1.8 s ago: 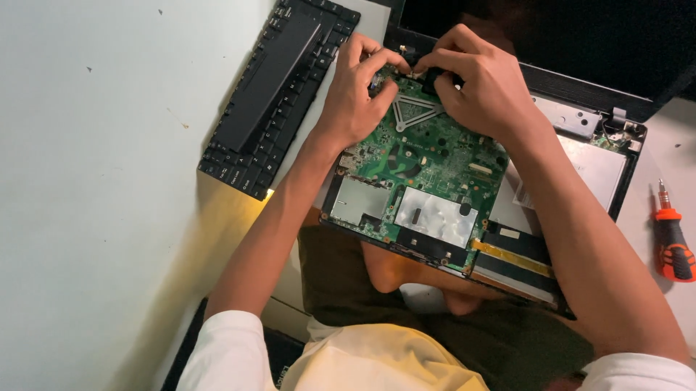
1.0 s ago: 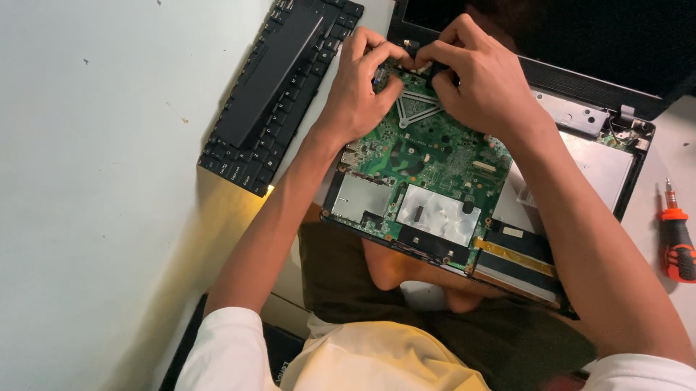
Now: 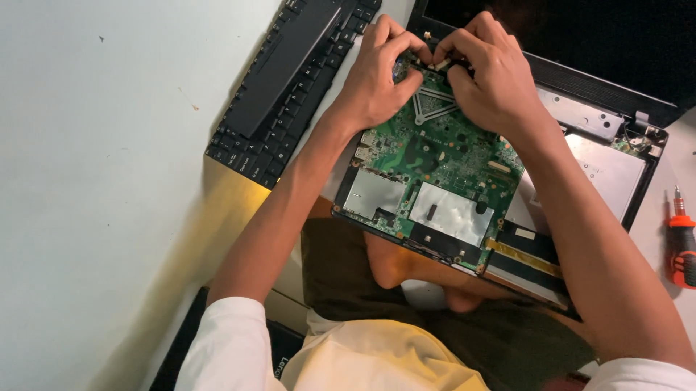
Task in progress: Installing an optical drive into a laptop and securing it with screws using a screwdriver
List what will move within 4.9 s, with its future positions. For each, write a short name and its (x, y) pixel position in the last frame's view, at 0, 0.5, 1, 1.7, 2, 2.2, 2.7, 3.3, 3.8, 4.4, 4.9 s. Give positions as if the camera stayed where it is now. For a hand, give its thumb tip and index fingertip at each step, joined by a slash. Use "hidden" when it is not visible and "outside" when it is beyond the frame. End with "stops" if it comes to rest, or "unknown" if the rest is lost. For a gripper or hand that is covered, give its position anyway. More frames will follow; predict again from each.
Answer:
black curved tweezers: hidden hidden hidden outside outside (584, 127) (463, 107) (456, 119) stops
left hand: (415, 73)/(423, 61) (414, 74)/(425, 63) (410, 79)/(423, 66) (412, 105)/(430, 94) (403, 111)/(414, 91) (404, 114)/(407, 96) (407, 126)/(406, 96) (411, 128)/(414, 104) stops

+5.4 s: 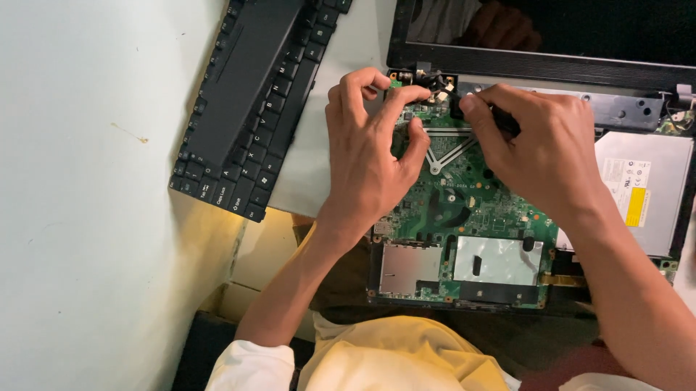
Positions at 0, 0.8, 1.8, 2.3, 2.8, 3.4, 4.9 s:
black curved tweezers: (478, 104) (484, 106) (481, 106) (487, 97) (490, 86) (496, 77) (465, 72)
left hand: (417, 125)/(424, 93) (416, 124)/(425, 94) (411, 118)/(426, 91) (418, 101)/(427, 85) (404, 102)/(409, 82) (416, 87)/(421, 74) (410, 85)/(416, 77)
right hand: (470, 102)/(475, 105) (472, 99)/(477, 101) (477, 99)/(475, 97) (477, 90)/(480, 93) (480, 76)/(488, 79) (483, 71)/(484, 63) (477, 75)/(459, 66)

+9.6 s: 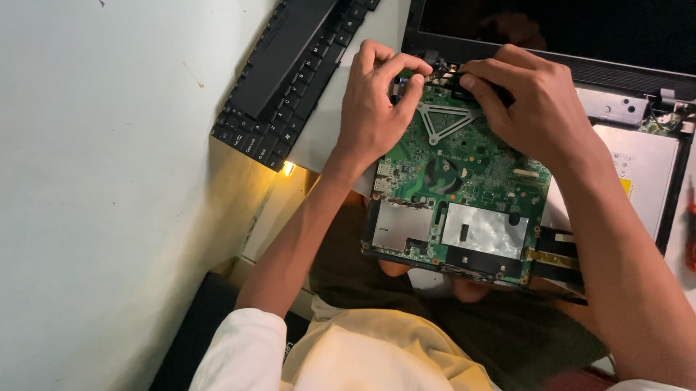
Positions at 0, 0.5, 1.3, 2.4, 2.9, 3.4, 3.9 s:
right hand: (470, 79)/(467, 71) (475, 77)/(466, 73) (468, 81)/(463, 72) (465, 88)/(459, 76) (463, 89)/(456, 81) stops

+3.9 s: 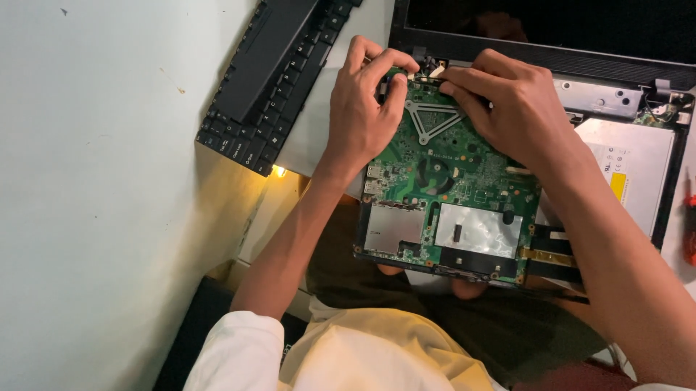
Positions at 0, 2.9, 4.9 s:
black curved tweezers: (452, 85) outside hidden
left hand: (400, 79)/(412, 74) (418, 96)/(442, 44) (413, 88)/(431, 46)
right hand: (450, 85)/(445, 76) outside unknown

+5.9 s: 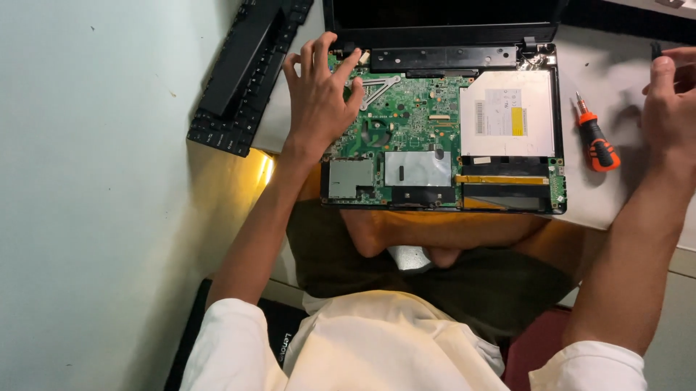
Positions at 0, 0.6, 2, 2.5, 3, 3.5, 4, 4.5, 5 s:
black curved tweezers: (657, 52) (666, 78) (654, 90) stops
tiny black screw: hidden hidden (656, 100) (656, 100) (656, 100) (656, 100) (647, 89) (638, 78) (629, 67)
left hand: (357, 77)/(355, 51) (356, 67)/(358, 43) (409, 195)/(405, 118) (409, 196)/(405, 117) (417, 187)/(417, 113) (424, 172)/(427, 116) (427, 173)/(426, 119) (499, 101)/(483, 97) (562, 76)/(568, 71)
right hand: (668, 61)/(666, 56) (677, 75)/(686, 70) unknown

